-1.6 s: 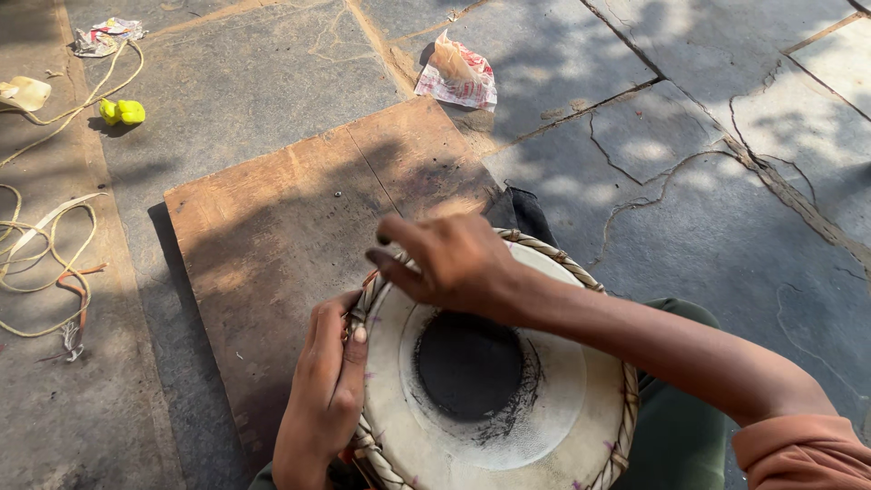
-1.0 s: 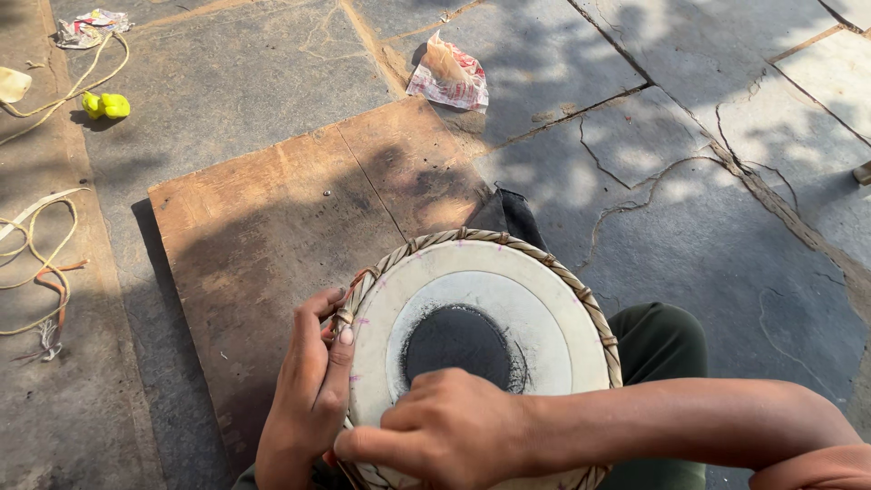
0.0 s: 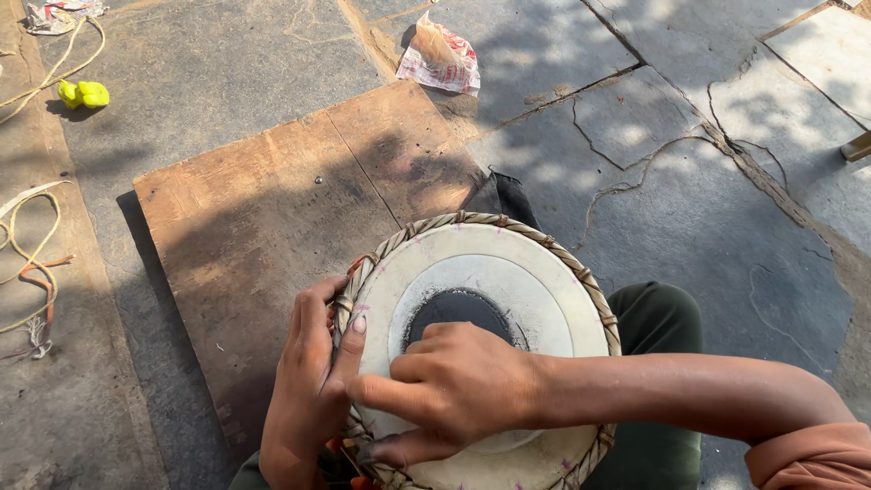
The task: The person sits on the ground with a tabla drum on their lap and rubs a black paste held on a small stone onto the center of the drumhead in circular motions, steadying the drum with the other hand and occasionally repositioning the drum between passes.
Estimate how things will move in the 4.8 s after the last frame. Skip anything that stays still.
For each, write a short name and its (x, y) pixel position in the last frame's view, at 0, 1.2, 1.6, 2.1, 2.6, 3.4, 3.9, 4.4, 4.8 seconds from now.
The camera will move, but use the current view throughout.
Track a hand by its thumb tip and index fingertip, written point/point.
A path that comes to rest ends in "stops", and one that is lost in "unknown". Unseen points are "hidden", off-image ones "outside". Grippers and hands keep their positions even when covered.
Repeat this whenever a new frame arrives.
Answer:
tabla drum with cream head and black center: (475, 348) (479, 360) (479, 358) (478, 361) (485, 360) (501, 340) (501, 357) (500, 342) (505, 332)
small smooth black stone: hidden hidden hidden hidden hidden outside (463, 234) (457, 316) (452, 383)
left hand: (351, 318)/(337, 282) (359, 320)/(344, 281) (360, 319)/(345, 283) (359, 323)/(345, 287) (354, 322)/(340, 285) (339, 309)/(350, 285) (347, 326)/(344, 297) (493, 373)/(472, 337) (494, 357)/(477, 365)
right hand: (390, 424)/(373, 368) (404, 283)/(418, 269) (394, 274)/(407, 258) (396, 273)/(411, 258) (380, 251)/(403, 228) outside/(413, 447) (430, 229)/(451, 236) (500, 235)/(487, 190) (512, 263)/(498, 201)

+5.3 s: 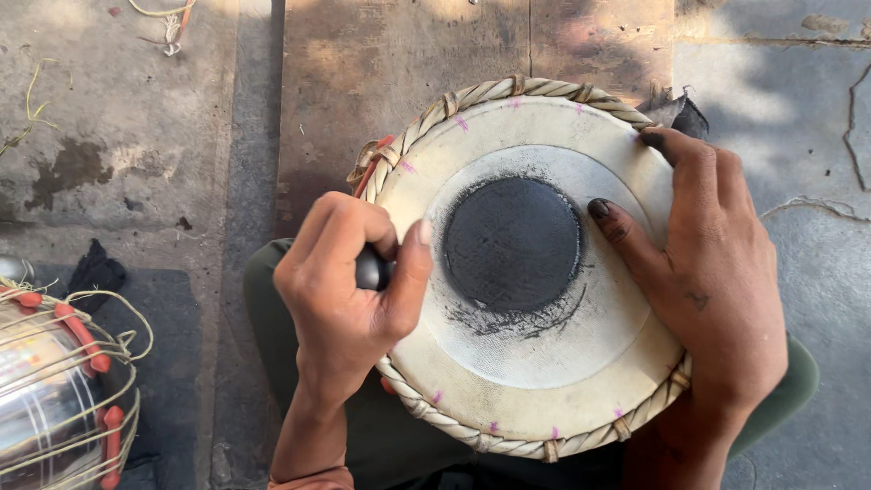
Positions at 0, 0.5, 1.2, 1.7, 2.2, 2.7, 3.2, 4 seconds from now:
tabla drum with cream head and black center: (536, 268) (527, 290) (451, 391) (456, 371) (464, 357) (457, 394) (462, 392) (442, 420)
small smooth black stone: (370, 269) (485, 50) (339, 201) (360, 186) (358, 181) (340, 227) (344, 225) hidden
left hand: (418, 220)/(387, 248) (574, 88)/(554, 101) (420, 226)/(406, 215) (420, 210)/(408, 205) (423, 188)/(406, 187) (404, 223)/(396, 214) (410, 226)/(408, 216) (378, 289)/(368, 280)
right hand: (602, 211)/(658, 138) (630, 244)/(660, 192) outside outside/(532, 452) unknown

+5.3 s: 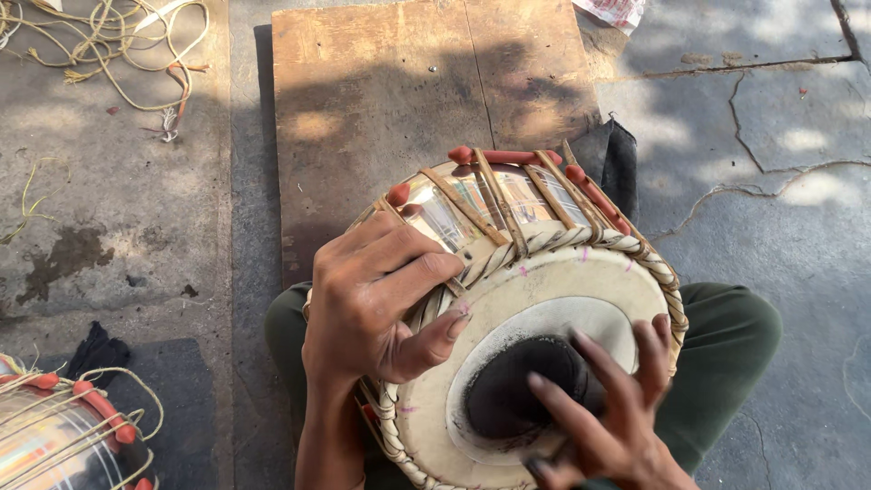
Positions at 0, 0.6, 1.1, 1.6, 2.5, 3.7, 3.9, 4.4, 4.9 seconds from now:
tabla drum with cream head and black center: (524, 343) (532, 324) (529, 317) (524, 317) (511, 265) (513, 275) (515, 276) (537, 257) (537, 249)
small smooth black stone: hidden hidden (417, 226) hidden hidden hidden (474, 78) hidden hidden
left hand: (470, 308)/(454, 265) (464, 251)/(458, 228) (460, 208)/(459, 199) (429, 184)/(438, 188) (451, 82)/(458, 117) (518, 94)/(512, 118) (517, 76)/(496, 95) (604, 291)/(595, 289) (556, 256)/(549, 250)
right hand: (577, 489)/(567, 424) (554, 455)/(567, 366) (653, 444)/(663, 347) (674, 346)/(687, 306) (697, 297)/(646, 271) (674, 347)/(625, 324) (687, 350)/(652, 326) (614, 174)/(634, 112) (610, 182)/(616, 128)

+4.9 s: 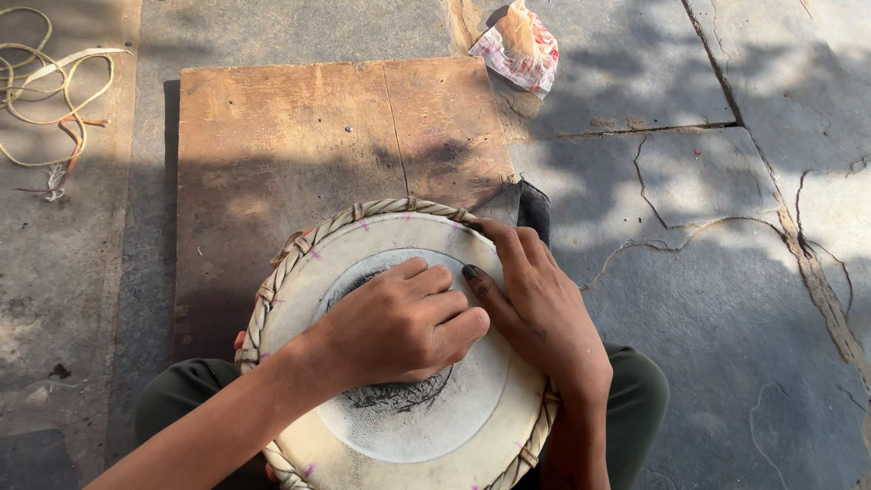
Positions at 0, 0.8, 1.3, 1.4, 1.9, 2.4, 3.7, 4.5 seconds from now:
small smooth black stone: hidden hidden hidden hidden hidden hidden (438, 361) (431, 312)
left hand: (438, 344)/(428, 341) (477, 394)/(470, 385) (441, 431)/(421, 426) (404, 339)/(386, 347) (420, 367)/(403, 363) (479, 415)/(498, 420) (465, 389)/(466, 392) (459, 372)/(465, 374)
right hand: (476, 276)/(481, 221) (480, 273)/(497, 213) (477, 274)/(500, 215) (477, 273)/(499, 214) (475, 272)/(501, 217) (479, 273)/(495, 218) stops

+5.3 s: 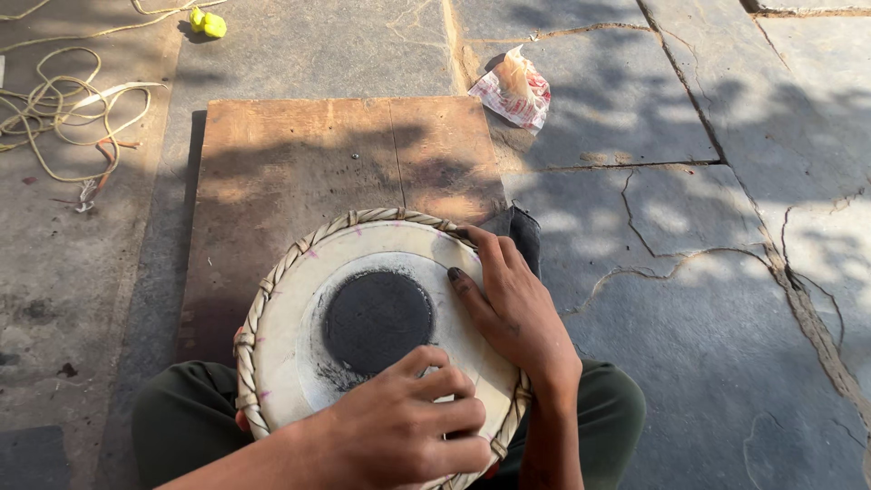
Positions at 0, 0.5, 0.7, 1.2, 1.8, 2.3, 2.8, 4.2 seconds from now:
left hand: (434, 395)/(447, 386) (448, 449)/(454, 445) (375, 288)/(398, 273) (358, 276)/(373, 259) (386, 321)/(400, 293) (437, 348)/(458, 329) (458, 418)/(460, 417) (486, 438)/(491, 431)
right hand: (458, 276)/(468, 230) (461, 278)/(471, 227) (460, 277)/(472, 228) (460, 277)/(471, 228) (460, 275)/(470, 229) (458, 273)/(470, 223) (460, 277)/(472, 224) (473, 266)/(478, 228)

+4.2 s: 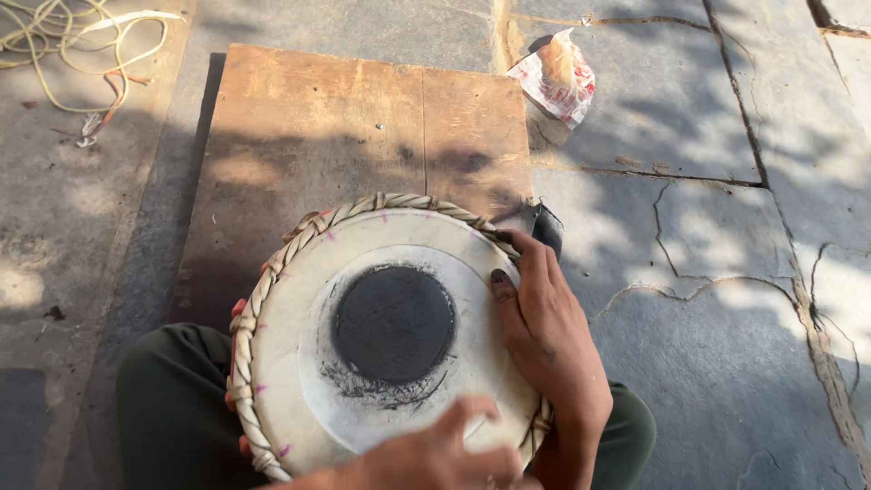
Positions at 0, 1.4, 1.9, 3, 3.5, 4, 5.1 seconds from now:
small smooth black stone: hidden hidden hidden (429, 369) (414, 339) (399, 309) hidden
left hand: (490, 466)/(497, 459) (380, 427)/(377, 432) (385, 370)/(397, 372) (451, 466)/(455, 458) (466, 434)/(472, 421) (407, 363)/(425, 351) (432, 450)/(427, 438)
right hand: (502, 278)/(512, 235) (493, 279)/(506, 238) (493, 278)/(504, 236) (490, 281)/(497, 238) stops

